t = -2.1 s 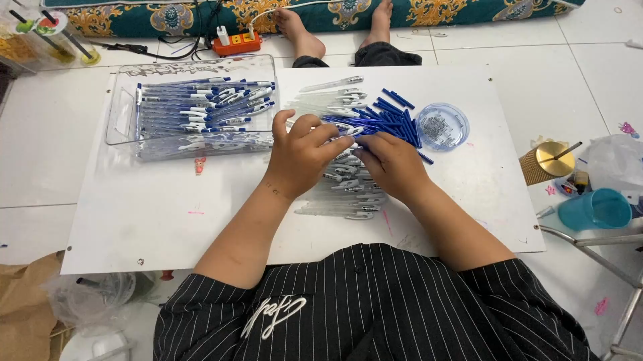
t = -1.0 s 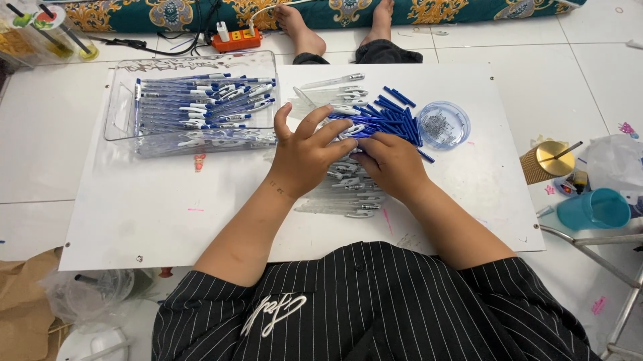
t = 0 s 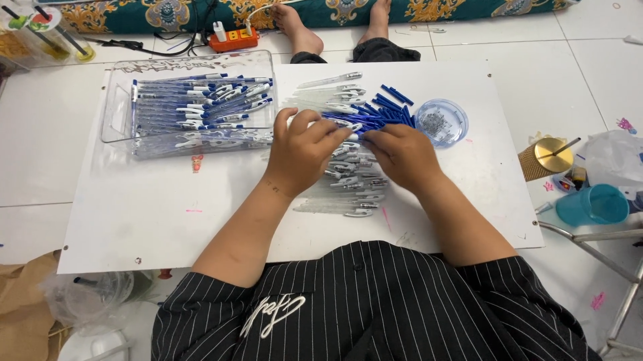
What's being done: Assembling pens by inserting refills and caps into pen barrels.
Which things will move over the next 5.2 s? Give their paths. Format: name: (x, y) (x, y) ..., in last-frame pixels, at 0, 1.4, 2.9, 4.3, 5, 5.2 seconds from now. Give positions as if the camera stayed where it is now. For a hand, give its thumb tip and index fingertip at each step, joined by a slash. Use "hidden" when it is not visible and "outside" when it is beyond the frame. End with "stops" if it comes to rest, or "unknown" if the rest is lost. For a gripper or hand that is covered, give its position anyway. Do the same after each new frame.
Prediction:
clear pen with white clip: hidden hidden (233, 109) (317, 148) (337, 141) (339, 137)
left hand: (336, 136)/(347, 134) (252, 93)/(233, 110) (246, 105)/(229, 119) (370, 176)/(369, 116) (341, 145)/(367, 130) (335, 140)/(369, 124)
right hand: (371, 142)/(366, 135) (436, 119)/(447, 114) (423, 120)/(437, 111) (351, 166)/(351, 149) (369, 138)/(371, 147) (382, 129)/(377, 142)

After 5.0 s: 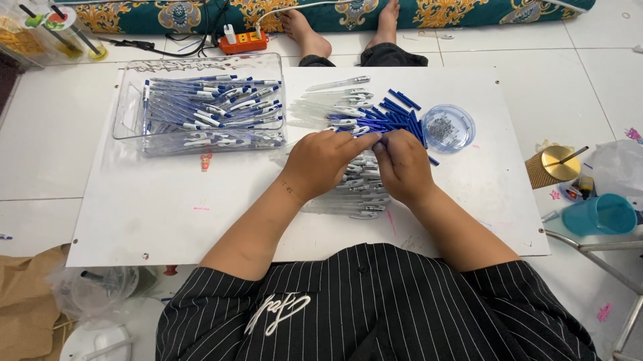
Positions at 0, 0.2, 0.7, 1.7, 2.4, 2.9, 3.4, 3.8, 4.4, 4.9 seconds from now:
clear pen with white clip: (347, 143) (348, 140) (320, 125) (334, 129) (329, 123) (339, 132) (339, 131) (339, 148) hidden hidden
left hand: (350, 147)/(377, 133) (344, 142)/(379, 127) (321, 130)/(354, 113) (331, 139)/(364, 127) (329, 133)/(356, 112) (342, 138)/(360, 139) (348, 136)/(359, 140) (349, 155)/(353, 149) (269, 100)/(247, 100) (257, 88)/(244, 121)
right hand: (378, 141)/(379, 150) (391, 133)/(386, 145) (417, 116)/(418, 117) (400, 127)/(393, 128) (408, 119)/(402, 116) (372, 144)/(358, 136) (369, 150)/(358, 145) (436, 116)/(436, 110) (449, 116)/(454, 113) (445, 103)/(462, 98)

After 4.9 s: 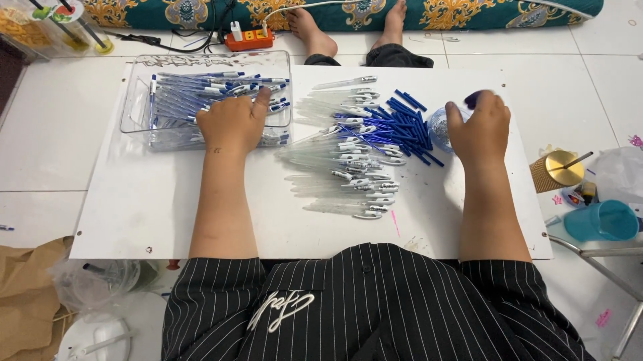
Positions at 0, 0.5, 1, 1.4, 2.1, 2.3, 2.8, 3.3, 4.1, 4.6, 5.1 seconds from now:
clear pen with white clip: (246, 107) (342, 134) (353, 146) (353, 143) (328, 120) (330, 125) (342, 133) (335, 128) (311, 112) (346, 137) (341, 135)
left hand: (266, 84)/(251, 118) (366, 148)/(360, 116) (366, 153)/(378, 131) (359, 144)/(386, 135) (337, 130)/(360, 113) (341, 131)/(356, 125) (351, 141)/(366, 143) (351, 141)/(364, 144) (320, 114)/(343, 112) (353, 139)/(370, 143) (350, 143)/(359, 140)
right hand: (453, 106)/(470, 102) (385, 142)/(385, 129) (379, 151)/(378, 150) (394, 141)/(386, 155) (415, 130)/(415, 127) (412, 135)/(422, 130) (371, 148)/(367, 145) (373, 150)/(366, 148) (416, 125)/(411, 121) (370, 153)/(364, 141) (408, 127)/(401, 119)

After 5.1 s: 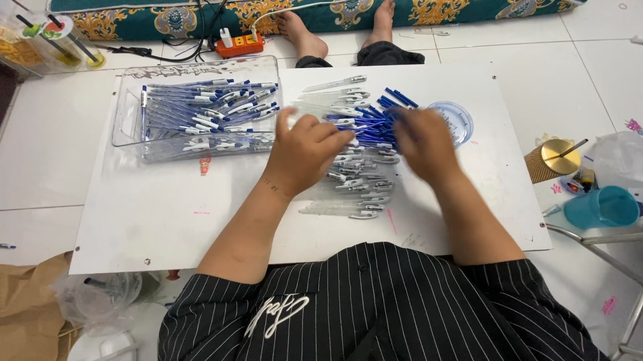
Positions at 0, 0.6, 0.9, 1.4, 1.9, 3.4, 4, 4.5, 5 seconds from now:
clear pen with white clip: (332, 134) (296, 127) (292, 187) stops
clear pen with white clip: hidden hidden hidden (241, 108) (325, 133) (333, 131) (341, 139) (305, 117) (339, 136)
blue pen grip tube: hidden hidden hidden hidden hidden (424, 113) (375, 135) (416, 109) (422, 107)
left hand: (340, 142)/(349, 138) (317, 123)/(307, 110) (263, 97)/(241, 136) (261, 92)/(249, 130) (356, 160)/(338, 108) (336, 135)/(365, 125) (343, 140)/(369, 135) (315, 119)/(335, 109) (345, 137)/(355, 140)
right hand: (397, 123)/(391, 115) (441, 122)/(449, 113) (434, 123)/(444, 118) (432, 119)/(442, 115) (376, 140)/(377, 122) (430, 110)/(417, 126) (376, 143)/(368, 135) (412, 117)/(408, 111) (370, 137)/(357, 135)

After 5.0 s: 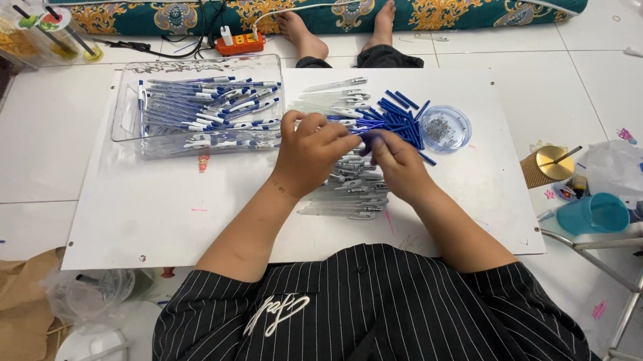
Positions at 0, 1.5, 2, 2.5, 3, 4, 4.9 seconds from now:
clear pen with white clip: (340, 136) (342, 151) hidden hidden hidden hidden hidden
clear pen with white clip: hidden hidden hidden hidden (232, 101) (327, 157) (351, 146)
left hand: (346, 138)/(355, 141) (347, 161)/(354, 154) (284, 98)/(273, 90) (259, 95)/(244, 127) (253, 77)/(244, 116) (378, 182)/(371, 129) (347, 152)/(379, 132)
right hand: (371, 138)/(358, 136) (445, 102)/(437, 101) (437, 113)/(442, 113) (428, 119)/(437, 119) (416, 114)/(425, 110) (356, 166)/(357, 155) (399, 126)/(393, 134)

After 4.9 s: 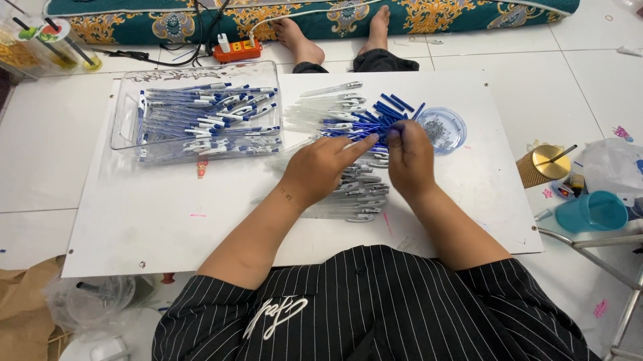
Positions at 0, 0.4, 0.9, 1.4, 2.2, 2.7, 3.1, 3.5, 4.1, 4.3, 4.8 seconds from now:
clear pen with white clip: (347, 147) (323, 130) (339, 139) (314, 127) (334, 137) (339, 156) hidden hidden hidden hidden hidden
clear pen with white clip: hidden hidden hidden hidden hidden hidden hidden hidden hidden (244, 111) (318, 143)
left hand: (343, 153)/(374, 133) (321, 140)/(348, 119) (329, 148)/(355, 139) (311, 136)/(334, 127) (343, 141)/(355, 141) (347, 163)/(356, 157) (283, 109)/(262, 99) (276, 105)/(254, 136) (276, 104)/(253, 138) (271, 99)/(251, 125) (366, 182)/(361, 109)
right hand: (394, 127)/(388, 135) (419, 107)/(415, 113) (374, 144)/(370, 128) (400, 124)/(396, 119) (359, 150)/(355, 145) (430, 130)/(435, 124) (431, 127)/(440, 118) (423, 126)/(432, 125) (420, 127)/(431, 123) (420, 121)/(438, 109) (350, 169)/(353, 149)

